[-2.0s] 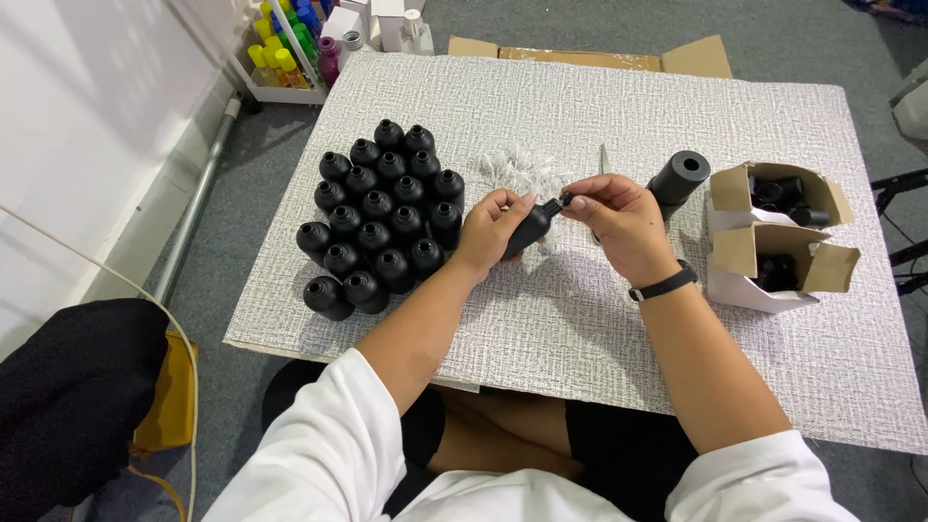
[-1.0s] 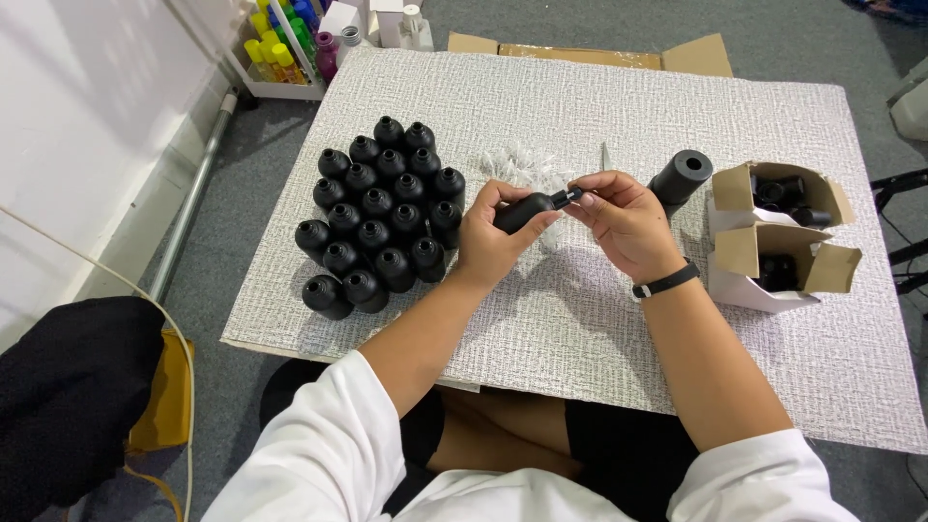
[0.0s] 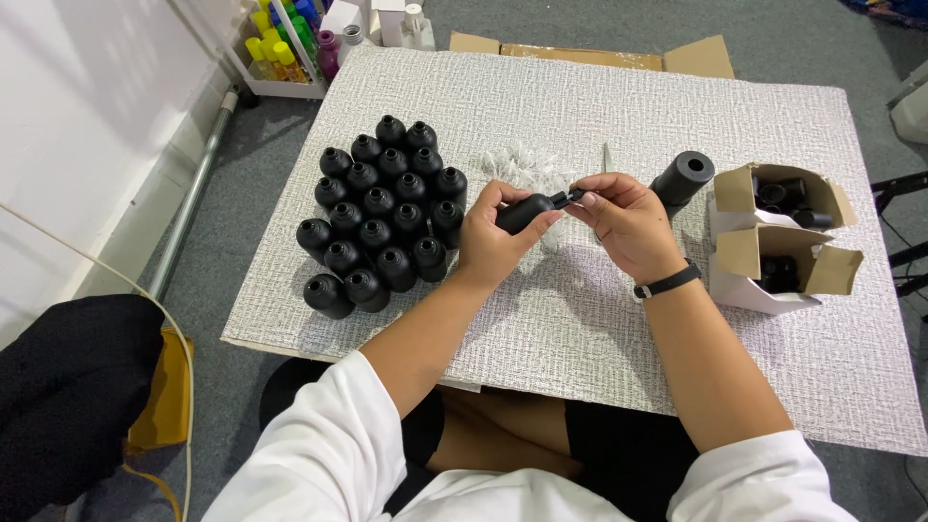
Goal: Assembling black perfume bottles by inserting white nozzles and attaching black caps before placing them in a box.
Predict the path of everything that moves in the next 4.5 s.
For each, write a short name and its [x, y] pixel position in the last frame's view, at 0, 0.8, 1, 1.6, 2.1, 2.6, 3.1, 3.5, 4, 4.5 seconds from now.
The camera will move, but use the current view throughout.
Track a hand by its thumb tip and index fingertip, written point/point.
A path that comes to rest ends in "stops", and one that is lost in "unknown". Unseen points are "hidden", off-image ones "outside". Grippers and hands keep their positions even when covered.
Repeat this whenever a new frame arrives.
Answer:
matte black perfume bottle: [523, 213] [524, 213] [525, 214] [525, 214] [527, 221] [533, 242] [533, 249] [533, 247] [533, 246] [530, 219]
small black spray nozzle: [574, 196] [572, 197] [571, 198] [571, 199] [575, 211] [577, 246] [576, 254] [575, 254] [574, 251] [568, 207]
left hand: [562, 212]/[533, 200] [561, 213]/[532, 201] [561, 213]/[533, 201] [562, 213]/[534, 201] [557, 213]/[535, 210] [559, 238]/[541, 232] [559, 248]/[540, 239] [558, 247]/[538, 238] [558, 246]/[538, 237] [545, 203]/[533, 199]
right hand: [588, 195]/[584, 182] [580, 197]/[580, 186] [578, 199]/[580, 189] [578, 201]/[579, 191] [581, 211]/[585, 197] [581, 245]/[583, 234] [586, 250]/[583, 240] [586, 248]/[580, 242] [587, 248]/[581, 239] [576, 208]/[570, 192]

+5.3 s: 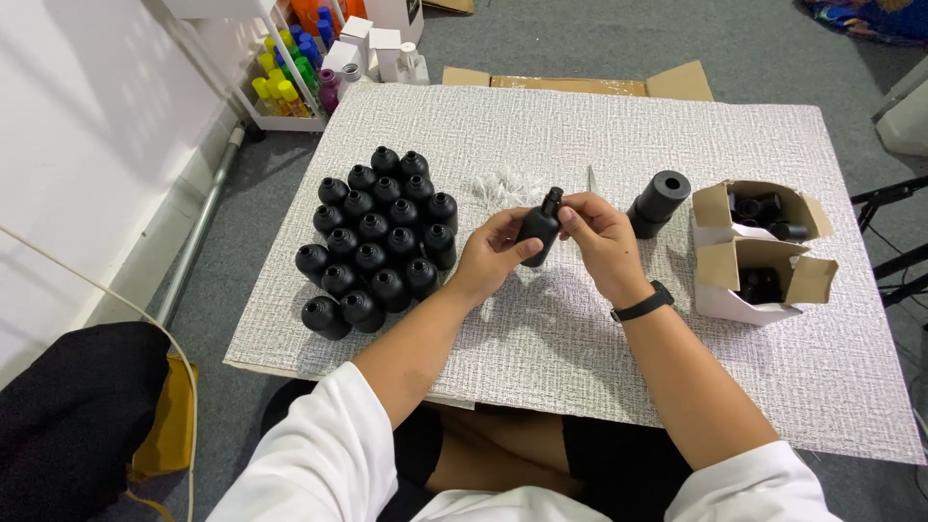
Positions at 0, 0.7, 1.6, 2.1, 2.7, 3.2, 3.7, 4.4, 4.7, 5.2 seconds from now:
matte black perfume bottle: [538, 232] [541, 215] [568, 188] [557, 201] [567, 196] [562, 195] [559, 195] [556, 190] [555, 193] [541, 199]
small black spray nozzle: [555, 194] [518, 185] [525, 174] [522, 176] [523, 177] [518, 178] [515, 173] [512, 171] [514, 171] [508, 166]
left hand: [547, 244]/[539, 215] [539, 224]/[542, 202] [541, 185]/[535, 169] [524, 188]/[532, 173] [531, 191]/[529, 178] [525, 189]/[524, 173] [522, 188]/[523, 177] [520, 183]/[523, 163] [522, 182]/[523, 164] [511, 177]/[516, 161]
right hand: [563, 209]/[554, 208] [557, 209]/[541, 207] [552, 203]/[580, 166] [575, 194]/[561, 184] [562, 202]/[578, 175] [582, 194]/[568, 181] [552, 214]/[571, 166] [550, 209]/[576, 168] [543, 216]/[572, 179] [575, 193]/[551, 187]

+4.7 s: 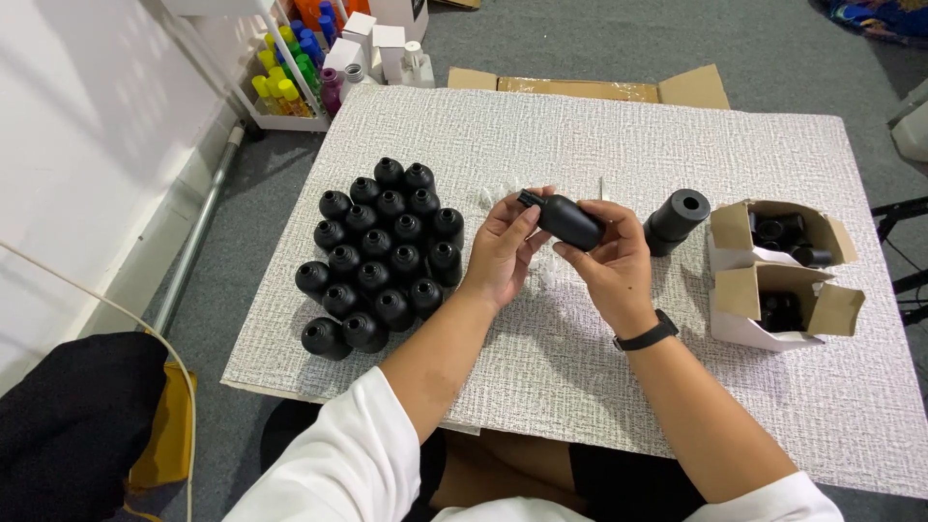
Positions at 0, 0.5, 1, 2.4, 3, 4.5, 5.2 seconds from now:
matte black perfume bottle: [568, 222] [553, 227] [546, 230] [548, 231] [550, 235] [560, 224] [546, 220]
small black spray nozzle: [526, 197] [520, 192] [519, 190] [531, 189] [534, 192] [552, 177] [549, 173]
left hand: [534, 209]/[535, 190] [523, 204]/[529, 188] [522, 207]/[529, 189] [530, 207]/[536, 192] [532, 208]/[538, 203] [550, 221]/[551, 195] [521, 204]/[535, 198]
right hand: [556, 246]/[587, 208] [590, 222]/[564, 213] [565, 236]/[550, 229] [564, 240]/[559, 210] [532, 263]/[556, 222] [540, 257]/[582, 206] [582, 235]/[566, 242]

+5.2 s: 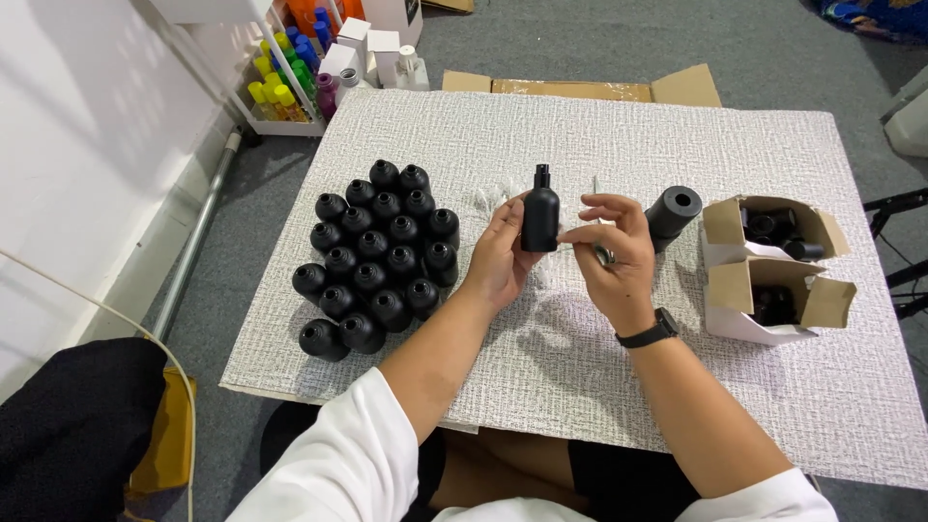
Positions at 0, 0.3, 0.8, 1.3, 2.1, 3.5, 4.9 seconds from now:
matte black perfume bottle: [541, 218] [543, 219] [546, 236] [542, 239] [542, 236] [530, 219] [526, 228]
small black spray nozzle: [542, 171] [555, 175] [578, 197] [574, 200] [572, 196] [576, 200] [569, 228]
black cylindrical bottle cap: [803, 249] [803, 249] hidden hidden hidden [609, 205] [585, 229]
left hand: [515, 202]/[529, 196] [518, 199]/[539, 199] [524, 203]/[557, 210] [519, 203]/[555, 210] [528, 208]/[555, 206] [536, 211]/[530, 200] [547, 218]/[528, 214]
right hand: [576, 231]/[560, 238] [601, 217]/[581, 215] [793, 205]/[801, 191] [788, 239]/[819, 249] [786, 238]/[821, 255] [608, 211]/[610, 182] [587, 237]/[590, 213]

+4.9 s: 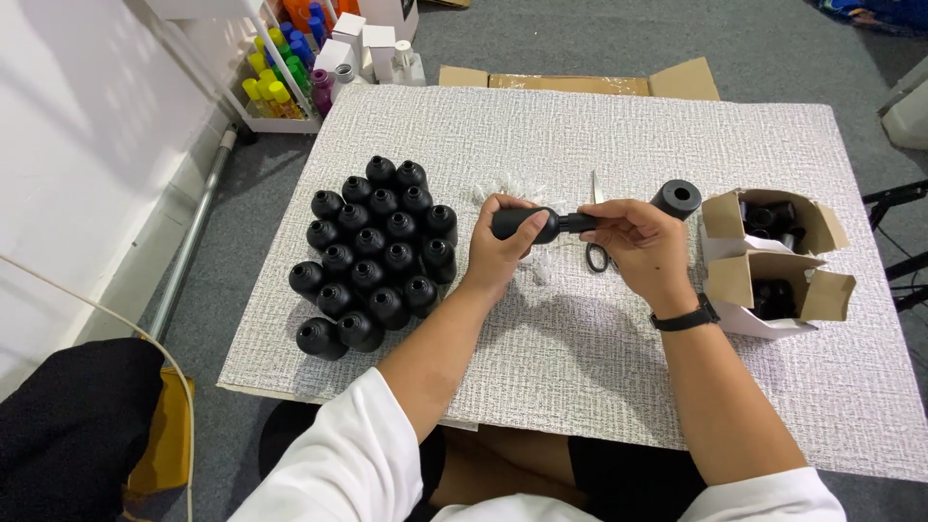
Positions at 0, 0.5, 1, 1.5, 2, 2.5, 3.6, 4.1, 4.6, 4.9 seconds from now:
matte black perfume bottle: [523, 223] [521, 225] [523, 227] [527, 226] [530, 229] [534, 231] [551, 221] [584, 231] [586, 236] [569, 241]
black cylindrical bottle cap: [583, 223] [580, 223] [580, 225] [582, 222] [581, 224] [582, 225] [592, 202] [600, 184] [579, 203] [542, 216]
left hand: [544, 213]/[526, 209] [542, 212]/[525, 213] [547, 212]/[527, 214] [547, 215]/[529, 217] [551, 217]/[530, 218] [561, 224]/[537, 220] [526, 192]/[551, 201] [561, 227]/[542, 204] [556, 226]/[562, 198] [561, 229]/[557, 208]
right hand: [584, 232]/[587, 208] [581, 228]/[581, 209] [586, 228]/[583, 212] [586, 223]/[581, 209] [586, 224]/[581, 213] [585, 218]/[577, 224] [547, 236]/[553, 198] [592, 213]/[610, 184] [554, 235]/[585, 183] [539, 260]/[577, 196]

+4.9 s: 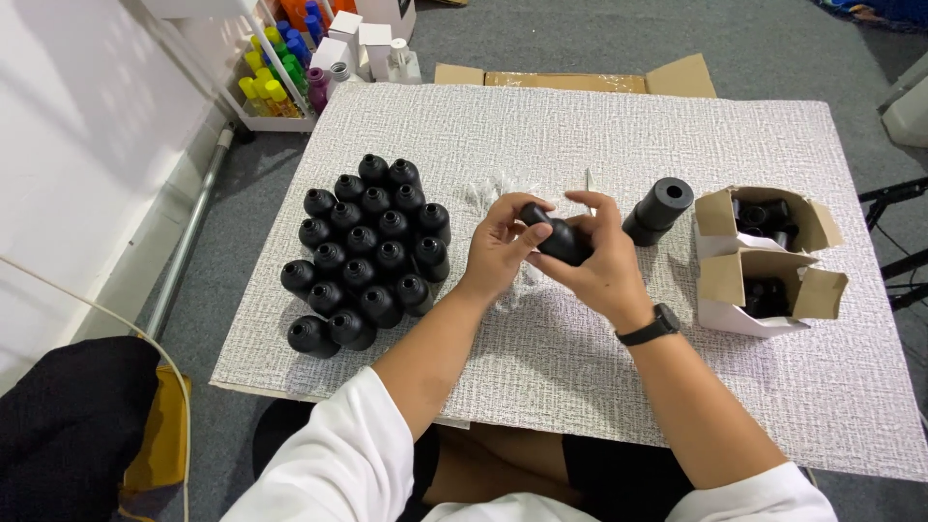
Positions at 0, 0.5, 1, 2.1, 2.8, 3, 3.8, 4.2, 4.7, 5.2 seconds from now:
matte black perfume bottle: [561, 241] [562, 222] [576, 207] [573, 199] [567, 201] [569, 204] [564, 206] [565, 207] [560, 209] [557, 207]
black cylindrical bottle cap: [534, 216] [521, 207] [527, 204] [525, 201] [519, 195] [521, 198] [516, 200] [520, 195] [515, 200] [512, 197]
left hand: [553, 228]/[549, 208] [532, 215]/[531, 196] [532, 211]/[529, 195] [528, 210]/[525, 186] [526, 206]/[526, 189] [527, 209]/[527, 190] [524, 207]/[525, 180] [526, 207]/[529, 188] [522, 205]/[530, 191] [519, 205]/[523, 180]
right hand: [531, 260]/[569, 196] [586, 204]/[560, 207] [578, 215]/[590, 182] [595, 202]/[589, 176] [577, 218]/[588, 173] [582, 214]/[587, 175] [573, 222]/[584, 177] [561, 229]/[581, 190] [567, 222]/[580, 185] [582, 211]/[579, 190]

